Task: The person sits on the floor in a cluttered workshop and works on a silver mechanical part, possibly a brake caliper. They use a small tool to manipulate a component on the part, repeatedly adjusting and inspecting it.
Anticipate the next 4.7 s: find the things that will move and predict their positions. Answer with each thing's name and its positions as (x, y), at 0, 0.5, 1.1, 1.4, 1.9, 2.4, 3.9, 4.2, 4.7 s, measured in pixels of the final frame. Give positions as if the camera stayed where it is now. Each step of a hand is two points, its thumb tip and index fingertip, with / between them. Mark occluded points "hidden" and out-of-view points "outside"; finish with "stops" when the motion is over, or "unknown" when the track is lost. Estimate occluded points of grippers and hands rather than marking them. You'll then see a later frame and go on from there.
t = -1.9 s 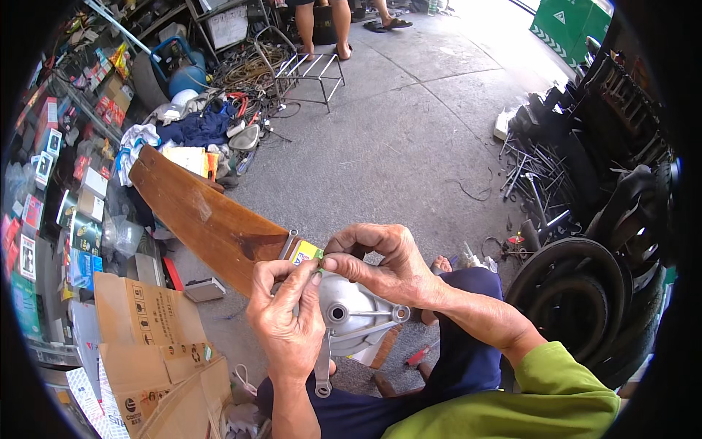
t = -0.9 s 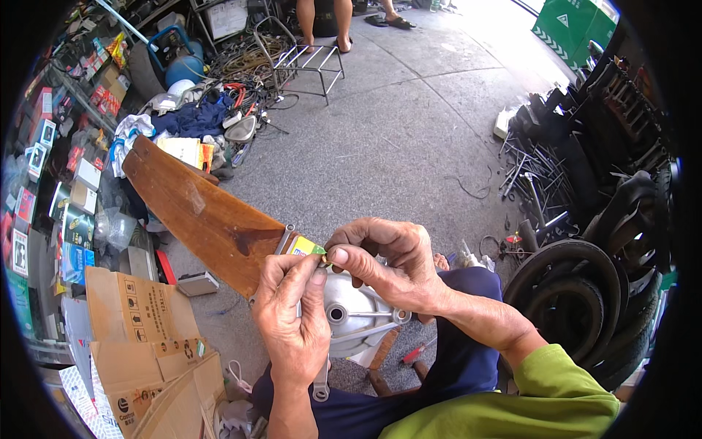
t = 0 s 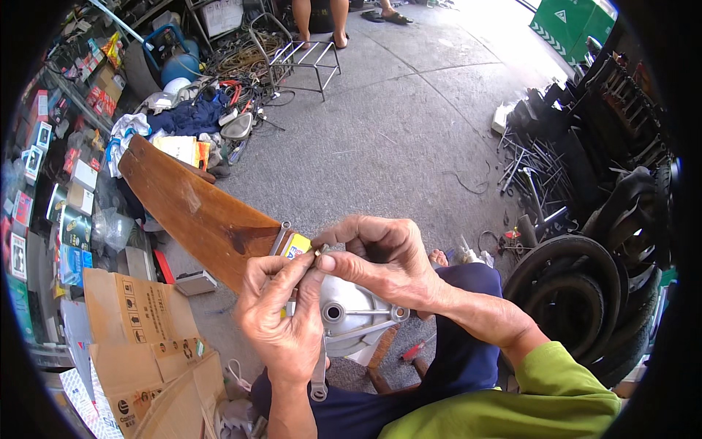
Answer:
metal chain adjuster with threaded stem: (313, 259) (321, 261) (317, 260) (314, 259) (312, 274) (308, 269) (313, 268) (308, 277) (316, 269)
left hand: (323, 274)/(310, 254) (330, 276)/(308, 246) (318, 271)/(307, 255) (322, 267)/(306, 264) (314, 277)/(317, 278) (314, 276)/(312, 272) (330, 266)/(311, 263) (325, 262)/(315, 263) (329, 263)/(320, 254)
right hand: (326, 263)/(318, 246) (345, 219)/(335, 220) (336, 235)/(333, 237) (338, 239)/(336, 239) (324, 270)/(327, 262) (318, 266)/(319, 259) (326, 252)/(322, 256) stops

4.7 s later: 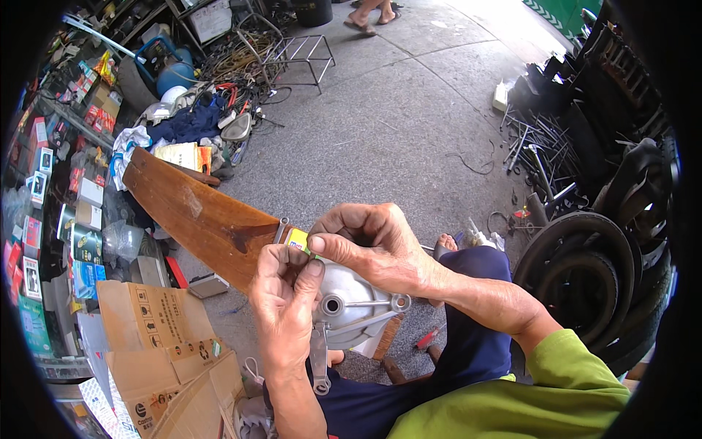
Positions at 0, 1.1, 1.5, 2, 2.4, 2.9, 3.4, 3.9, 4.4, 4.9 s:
metal chain adjuster with threaded stem: (304, 264) hidden hidden (282, 249) (303, 270) (298, 275) (292, 277) (253, 277) hidden hidden
left hand: (315, 258)/(308, 250) (309, 265)/(305, 252) (306, 255)/(317, 257) (287, 260)/(296, 251) (289, 265)/(302, 247) (314, 262)/(309, 249) (318, 266)/(313, 265) (281, 259)/(295, 260) (268, 253)/(287, 248) (298, 254)/(302, 250)
right hand: (313, 246)/(311, 246) (306, 249)/(305, 249) (311, 250)/(311, 254) (337, 194)/(321, 211) (355, 178)/(311, 208) (318, 255)/(296, 235) (315, 252)/(289, 243) (296, 269)/(277, 255) (307, 237)/(297, 226) (305, 245)/(296, 235)

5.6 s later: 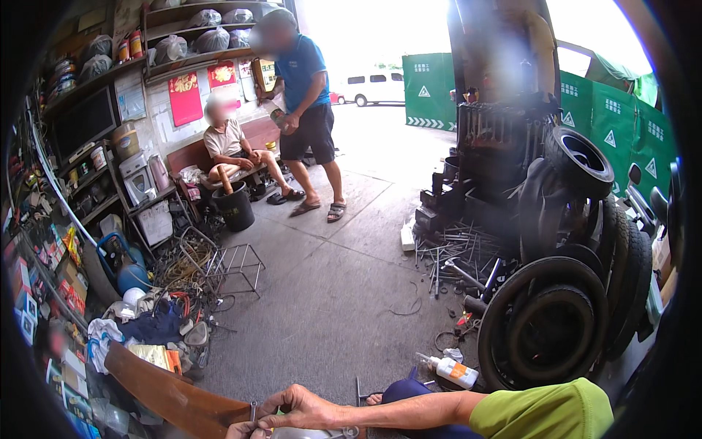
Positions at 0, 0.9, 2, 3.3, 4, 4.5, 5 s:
metal chain adjuster with threaded stem: hidden (257, 418) (267, 434) (264, 420) (265, 422) (268, 425) (264, 428)
right hand: (263, 424)/(259, 422) (259, 415)/(260, 414) (260, 413)/(256, 413) (260, 400)/(264, 405) (263, 414)/(266, 415) (264, 417)/(267, 416) (263, 420)/(269, 418)

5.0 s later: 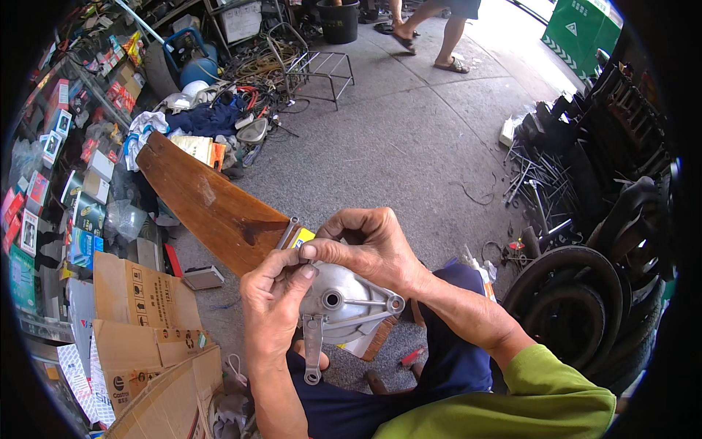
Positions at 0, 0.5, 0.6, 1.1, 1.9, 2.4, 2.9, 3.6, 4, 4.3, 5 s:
metal chain adjuster with threaded stem: (302, 263) (297, 261) (294, 261) (303, 259) (305, 259) (303, 255) (303, 255) (301, 246) (297, 248) (300, 249) (295, 257)
left hand: (312, 268)/(312, 256) (305, 268)/(304, 256) (302, 268)/(301, 254) (300, 266)/(306, 258) (300, 263)/(306, 267) (300, 255)/(305, 264) (304, 258)/(301, 258) (302, 255)/(308, 253) (302, 253)/(305, 247) (303, 250)/(307, 247) (303, 259)/(307, 259)
right hand: (310, 252)/(316, 250) (309, 255)/(313, 249) (309, 253)/(312, 248) (312, 248)/(304, 246) (311, 249)/(305, 250) (311, 244)/(309, 246) (310, 243)/(316, 248) (314, 230)/(309, 229) (309, 235)/(301, 233) (309, 239)/(302, 232) (313, 262)/(307, 256)

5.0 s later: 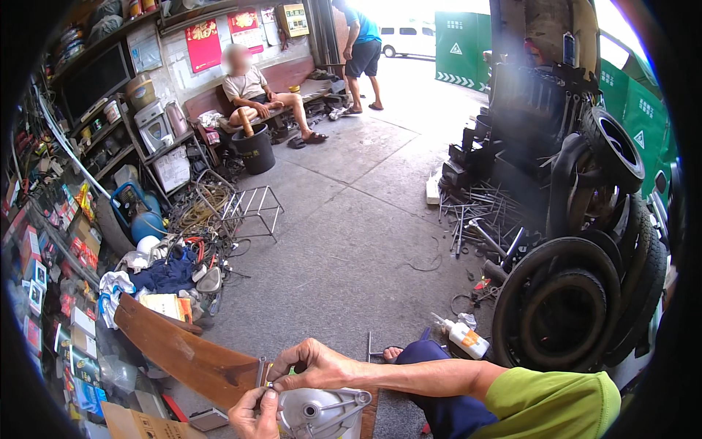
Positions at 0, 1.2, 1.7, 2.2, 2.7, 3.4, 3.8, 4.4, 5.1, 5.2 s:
metal chain adjuster with threaded stem: (267, 389) (274, 398) (270, 398) (268, 389) (271, 382) (279, 378) (275, 378) (274, 378) (270, 381) (269, 381)
right hand: (279, 389)/(274, 386) (271, 379)/(294, 387) (273, 383)/(295, 388) (273, 370)/(282, 377) (275, 381)/(272, 374) (279, 357)/(280, 356) (279, 367)/(273, 365) (277, 357)/(276, 365) (272, 361)/(281, 369) (272, 361)/(281, 369)

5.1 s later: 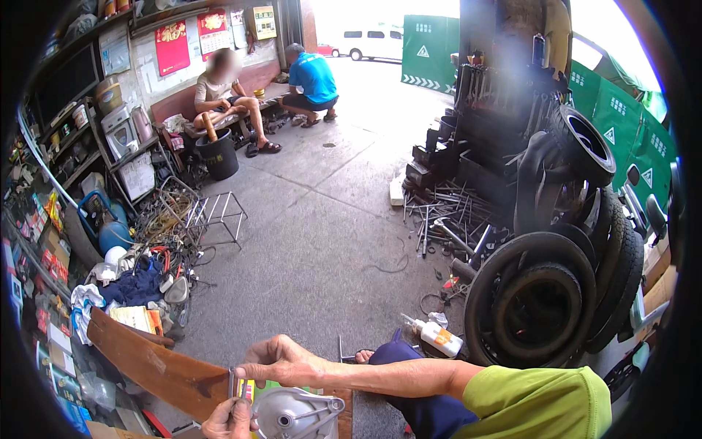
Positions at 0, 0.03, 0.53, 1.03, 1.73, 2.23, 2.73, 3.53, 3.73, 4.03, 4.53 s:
metal chain adjuster with threaded stem: (238, 393) (237, 393) (239, 394) (240, 403) (240, 402) hidden hidden (247, 405) (242, 407) (246, 414) (252, 419)
left hand: (246, 400)/(249, 397) (246, 401)/(249, 397) (249, 399)/(251, 396) (252, 400)/(252, 395) (254, 397)/(259, 395) (243, 393)/(254, 399) (255, 388)/(257, 387) (243, 393)/(255, 393) stops
right hand: (237, 372)/(249, 380) (237, 373)/(248, 380) (239, 374)/(257, 380) (239, 374)/(275, 376) (241, 392)/(257, 393) (246, 392)/(246, 390) (247, 383)/(250, 379) (244, 386)/(243, 386) (237, 391)/(243, 391) (237, 385)/(242, 388) (241, 390)/(248, 389)

